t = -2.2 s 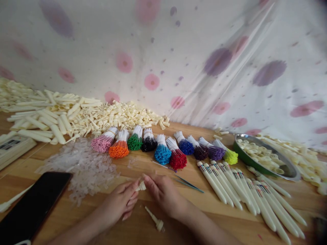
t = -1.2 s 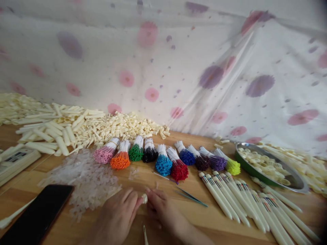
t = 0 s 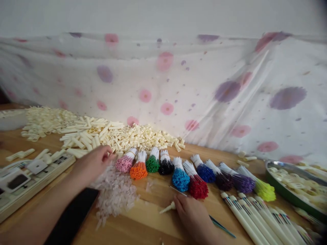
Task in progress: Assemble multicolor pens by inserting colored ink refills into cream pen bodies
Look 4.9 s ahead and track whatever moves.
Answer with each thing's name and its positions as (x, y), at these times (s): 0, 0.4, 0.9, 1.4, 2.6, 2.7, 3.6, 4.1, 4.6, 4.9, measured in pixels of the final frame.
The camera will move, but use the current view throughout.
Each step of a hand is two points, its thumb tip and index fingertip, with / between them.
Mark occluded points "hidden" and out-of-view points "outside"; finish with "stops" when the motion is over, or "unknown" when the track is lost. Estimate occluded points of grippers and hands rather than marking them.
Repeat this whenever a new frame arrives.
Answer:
cream pen plunger: (168, 208) (154, 243) stops
cream pen plunger: hidden hidden (109, 152) (157, 214) (162, 217) (161, 217) (163, 218) (162, 221) (164, 208) (163, 210)
left hand: (116, 157)/(114, 159) (106, 156)/(106, 151) (112, 153)/(111, 152) (158, 215)/(156, 217) (161, 222)/(157, 226) (161, 223)/(157, 226) (163, 217)/(160, 230) (165, 221)/(160, 238) (162, 201)/(160, 227) (164, 212)/(161, 218)
right hand: (175, 195)/(175, 211) (178, 191)/(180, 206) (150, 210)/(148, 206) (169, 194)/(170, 201) (166, 206)/(169, 219) (165, 211)/(167, 221) (166, 206)/(170, 221) (164, 209)/(168, 226) (169, 199)/(172, 215) (170, 196)/(173, 216)

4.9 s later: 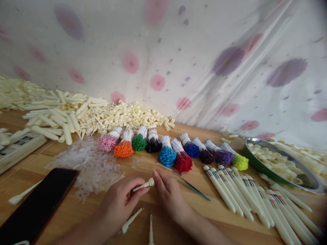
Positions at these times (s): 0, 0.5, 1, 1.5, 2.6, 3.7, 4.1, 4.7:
cream pen plunger: (145, 185) (146, 185) (144, 184) (149, 184) (155, 195) stops
cream pen plunger: hidden hidden hidden hidden (86, 122) (139, 192) (142, 198) (141, 198)
left hand: (147, 187)/(144, 192) (147, 180)/(142, 193) (145, 179)/(141, 193) (145, 185)/(144, 196) (91, 123)/(89, 119) (141, 196)/(137, 204) (145, 200)/(136, 211) (145, 202)/(134, 213)
right hand: (153, 172)/(156, 189) (150, 177)/(149, 190) (149, 179)/(151, 191) (153, 176)/(157, 185) (150, 171)/(149, 175) (155, 176)/(157, 181) (148, 188)/(150, 190) (150, 191)/(150, 195)

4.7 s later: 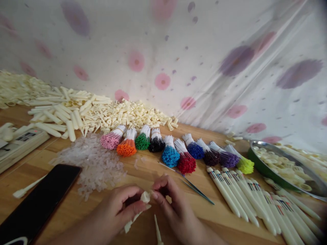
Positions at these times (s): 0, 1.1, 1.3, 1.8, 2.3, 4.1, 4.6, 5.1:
cream pen plunger: (145, 197) (148, 202) (150, 205) (149, 205) hidden hidden (121, 207) (125, 195)
left hand: (148, 202)/(137, 212) (149, 201)/(139, 210) (151, 202)/(140, 212) (151, 199)/(143, 212) (150, 196)/(143, 215) unknown
right hand: (154, 191)/(154, 196) (152, 191)/(154, 204) (153, 195)/(154, 204) (152, 192)/(152, 203) (151, 199)/(149, 204) (151, 194)/(152, 196) unknown

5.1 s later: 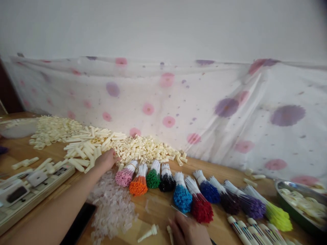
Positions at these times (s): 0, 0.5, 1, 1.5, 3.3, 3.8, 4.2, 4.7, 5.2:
cream pen plunger: hidden (114, 163) (148, 220) (153, 225) (157, 227) (158, 230) (158, 228) (160, 239) (158, 244)
left hand: (119, 157)/(117, 154) (118, 161)/(114, 164) (146, 219)/(148, 218) (148, 227)/(146, 237) (157, 234)/outside unknown
right hand: (172, 219)/(175, 230) (163, 205)/(161, 208) (160, 199)/(155, 197) (163, 231)/(162, 234) (164, 232)/(164, 244) (164, 227)/outside (162, 230)/outside (163, 234)/outside (160, 237)/outside

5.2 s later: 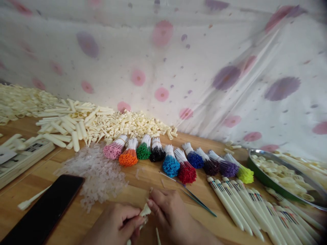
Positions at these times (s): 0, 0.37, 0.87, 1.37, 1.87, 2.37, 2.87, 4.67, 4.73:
cream pen plunger: (145, 212) (153, 190) (162, 185) (156, 192) stops
cream slotted pen barrel: hidden hidden hidden hidden (69, 146) (88, 148) (102, 178) (143, 211) (143, 211)
left hand: (149, 216)/(140, 243) (141, 197)/(141, 205) (98, 159)/(99, 154) unknown
right hand: (148, 199)/(154, 215) (161, 178)/(164, 192) (169, 176)/(173, 192) (162, 182)/(167, 196) (153, 192)/(158, 202) (152, 192)/(157, 202) (150, 189)/(155, 201) (157, 215)/(155, 204) (156, 213)/(155, 204)

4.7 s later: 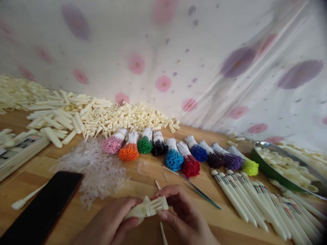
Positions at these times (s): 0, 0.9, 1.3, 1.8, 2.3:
cream slotted pen barrel: (146, 209) (143, 222) stops
right hand: (162, 212)/(159, 201) (159, 215)/(155, 205) (158, 213)/(162, 216) (158, 218)/(155, 207) (158, 215)/(160, 213)

